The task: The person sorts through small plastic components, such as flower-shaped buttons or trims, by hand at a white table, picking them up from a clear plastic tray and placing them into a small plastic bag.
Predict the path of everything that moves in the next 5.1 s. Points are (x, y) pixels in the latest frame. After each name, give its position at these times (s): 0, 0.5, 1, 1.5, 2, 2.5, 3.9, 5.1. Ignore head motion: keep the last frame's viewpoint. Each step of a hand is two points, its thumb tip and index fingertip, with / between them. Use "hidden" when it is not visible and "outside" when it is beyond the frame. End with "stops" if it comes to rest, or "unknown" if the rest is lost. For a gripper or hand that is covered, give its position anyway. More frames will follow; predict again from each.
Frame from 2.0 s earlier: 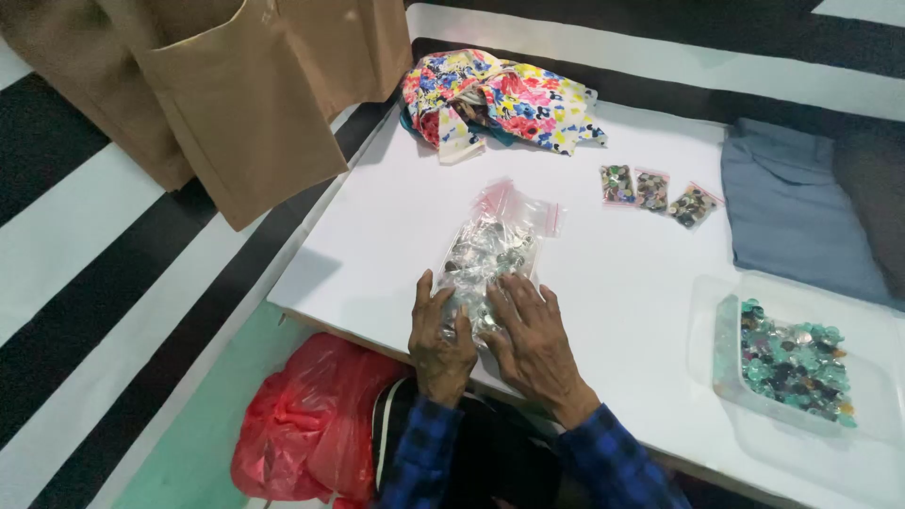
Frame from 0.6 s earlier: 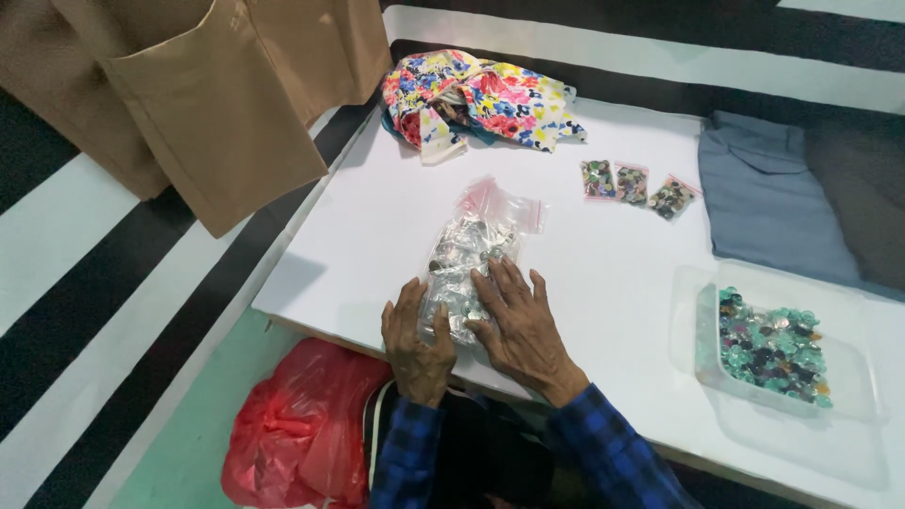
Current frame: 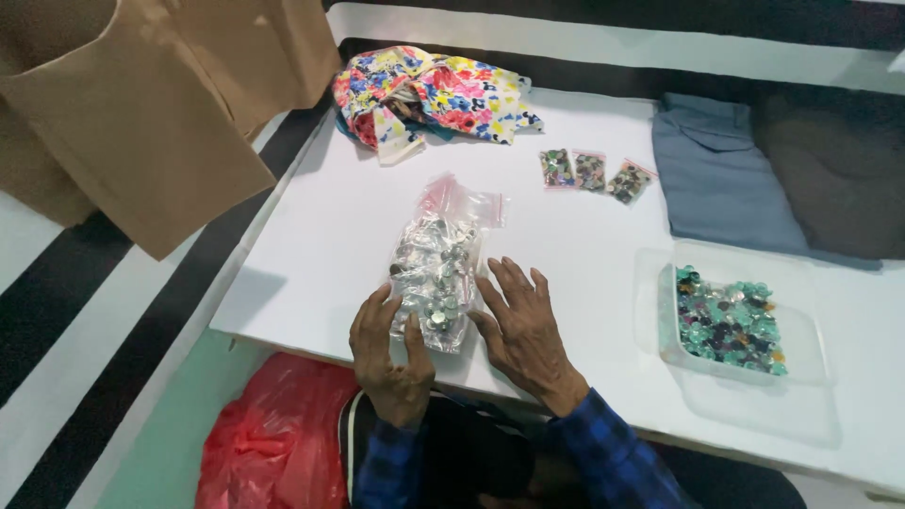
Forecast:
left hand: (409, 313)/(399, 300) (588, 309)/(597, 293) (676, 308)/(705, 291) (678, 299)/(692, 293) (675, 302)/(687, 297) (688, 292)/(699, 279) (699, 284)/(714, 268) (735, 271)/(745, 268)
right hand: (475, 313)/(478, 280) (636, 288)/(637, 272) (761, 295)/(736, 284) (760, 295)/(754, 292) (754, 296)/(758, 290) (746, 298)/(747, 299) (740, 287)/(726, 279) (750, 284)/(737, 263)

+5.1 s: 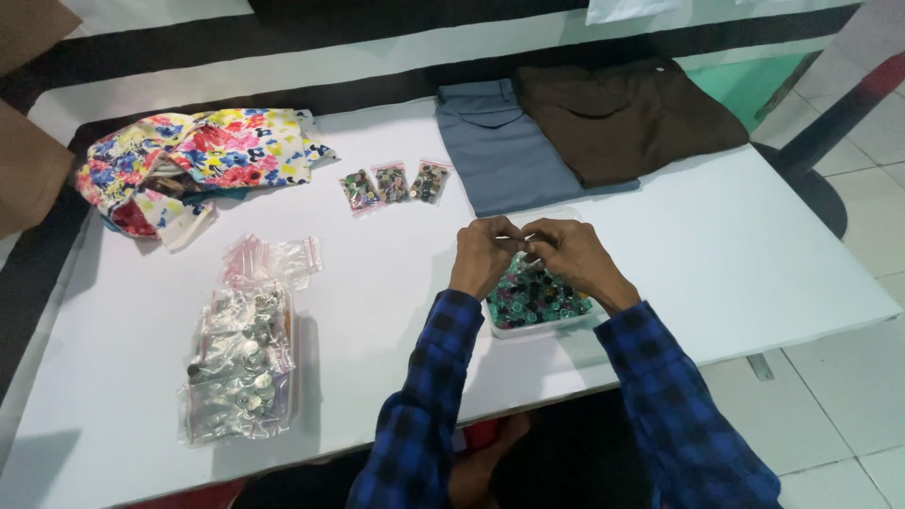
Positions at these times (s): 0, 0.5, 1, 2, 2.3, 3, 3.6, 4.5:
small dark round button: hidden (496, 231) (463, 260) (400, 314) stops
small dark round button: hidden (529, 235) (488, 262) (409, 312) stops
left hand: (518, 240)/(525, 235) (515, 239)/(520, 231) (437, 253)/(433, 242) (395, 320)/(392, 311) (395, 322)/(394, 312) (395, 325)/(394, 310) (399, 333)/(388, 305) (502, 276)/(522, 263)
right hand: (528, 249)/(515, 234) (530, 243)/(521, 232) (444, 254)/(438, 246) (405, 317)/(406, 305) (405, 320)/(405, 308) (410, 321)/(411, 307) (411, 322)/(416, 301) (548, 267)/(544, 258)

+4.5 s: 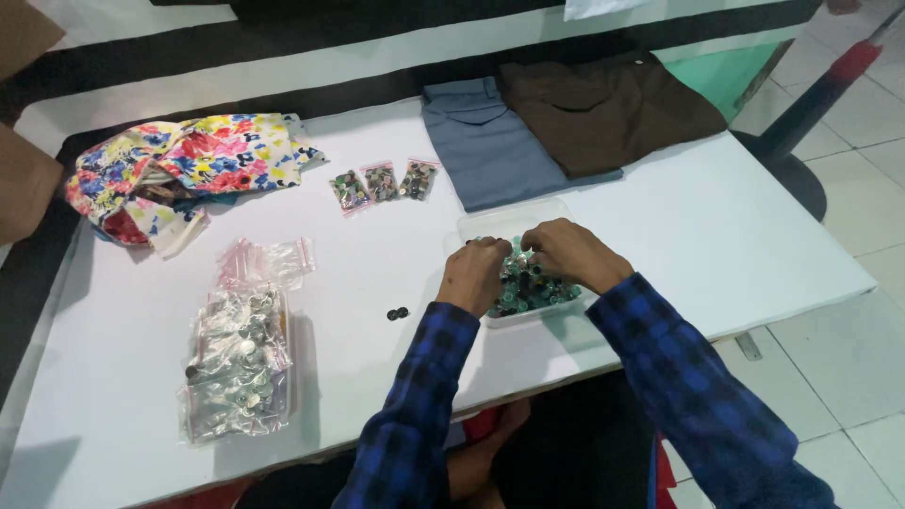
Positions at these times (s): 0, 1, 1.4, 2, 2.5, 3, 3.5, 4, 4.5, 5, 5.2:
small dark round button: hidden hidden hidden hidden hidden hidden hidden (508, 230) (470, 231) (398, 321) (397, 317)
small dark round button: hidden hidden hidden hidden hidden hidden hidden (520, 223) (477, 224) (411, 313) (413, 310)
left hand: (489, 269)/(508, 255) (489, 246)/(498, 225) (492, 250)/(502, 230) (496, 259)/(504, 231) (512, 247)/(509, 228) (505, 244)/(512, 237) (498, 244)/(506, 238) (504, 236)/(507, 225) (462, 238)/(464, 227) (389, 329)/(386, 322) (386, 327)/(385, 323)
right hand: (533, 257)/(529, 249) (522, 250)/(518, 243) (523, 255)/(519, 245) (517, 247)/(516, 244) (517, 234)/(510, 234) (524, 244)/(530, 243) (534, 254)/(533, 246) (529, 225)/(514, 214) (478, 226)/(475, 208) (406, 314)/(403, 307) (409, 312)/(407, 305)

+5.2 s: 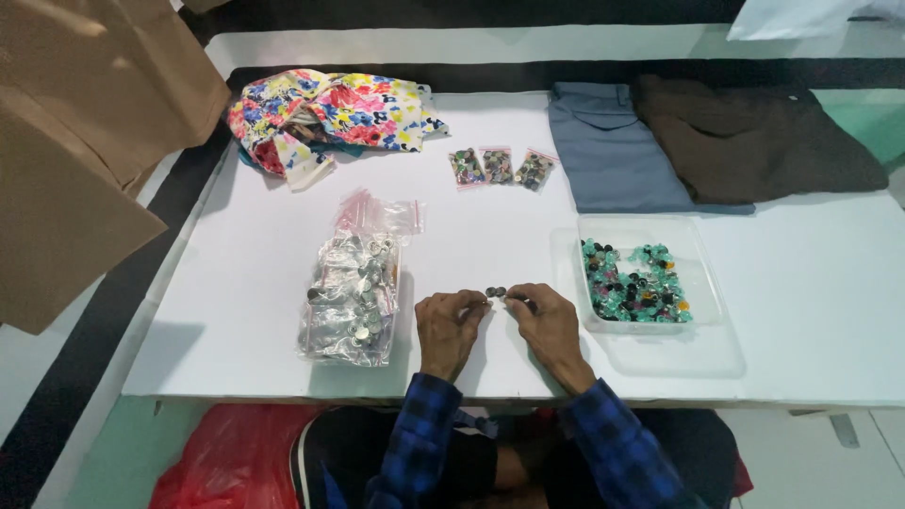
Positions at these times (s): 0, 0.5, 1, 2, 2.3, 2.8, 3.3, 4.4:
left hand: (483, 308)/(484, 304) (491, 306)/(486, 296) (491, 304)/(485, 293) (611, 277)/(628, 272) (608, 283)/(628, 270) (611, 280)/(635, 266) (605, 281)/(619, 279) (609, 281)/(625, 254)
right hand: (509, 300)/(508, 293) (507, 303)/(511, 291) (505, 304)/(511, 288) (682, 268)/(666, 259) (650, 269)/(647, 265) (676, 263)/(660, 255) (656, 265)/(651, 260) (642, 263)/(631, 255)

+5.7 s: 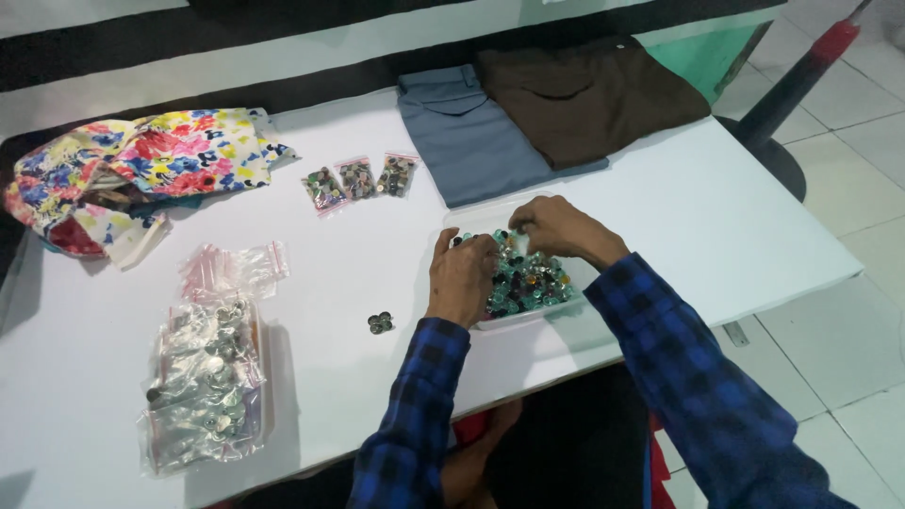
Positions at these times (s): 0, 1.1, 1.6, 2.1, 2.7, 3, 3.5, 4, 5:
right hand: (524, 231)/(514, 230) (518, 241)/(512, 242) (516, 236)/(503, 230) (519, 240)/(506, 230) (552, 258)/(541, 259) (551, 229)/(532, 234) (537, 244)/(526, 243) (536, 247)/(531, 245) (519, 234)/(508, 238)

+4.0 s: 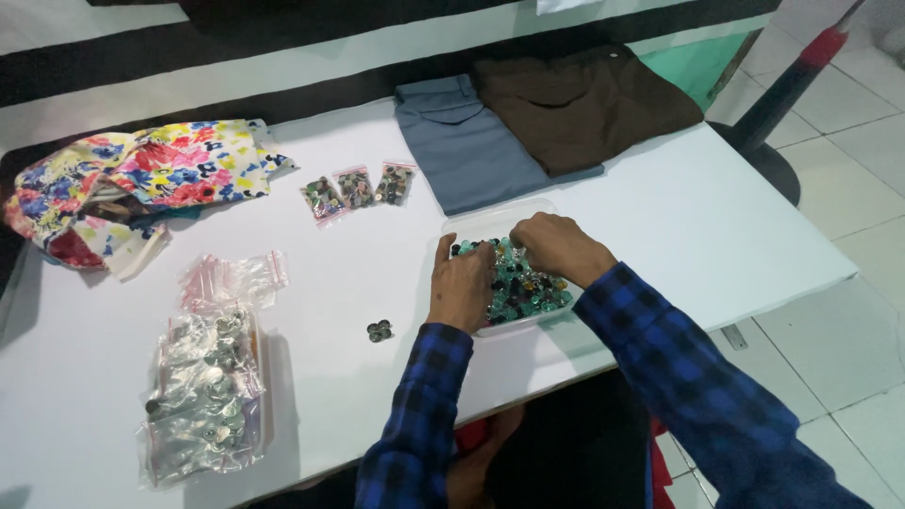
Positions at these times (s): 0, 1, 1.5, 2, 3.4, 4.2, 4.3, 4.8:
left hand: (489, 271)/(489, 268) (489, 271)/(491, 266) (489, 269)/(490, 262) (484, 261)/(491, 247) (372, 349)/(364, 343) (370, 349)/(362, 341) (369, 348)/(362, 341) (376, 354)/(361, 343)
right hand: (533, 252)/(528, 250) (517, 240)/(505, 244) (509, 257)/(499, 252) (503, 241)/(489, 237) (385, 344)/(383, 329) (387, 344)/(390, 325) stops

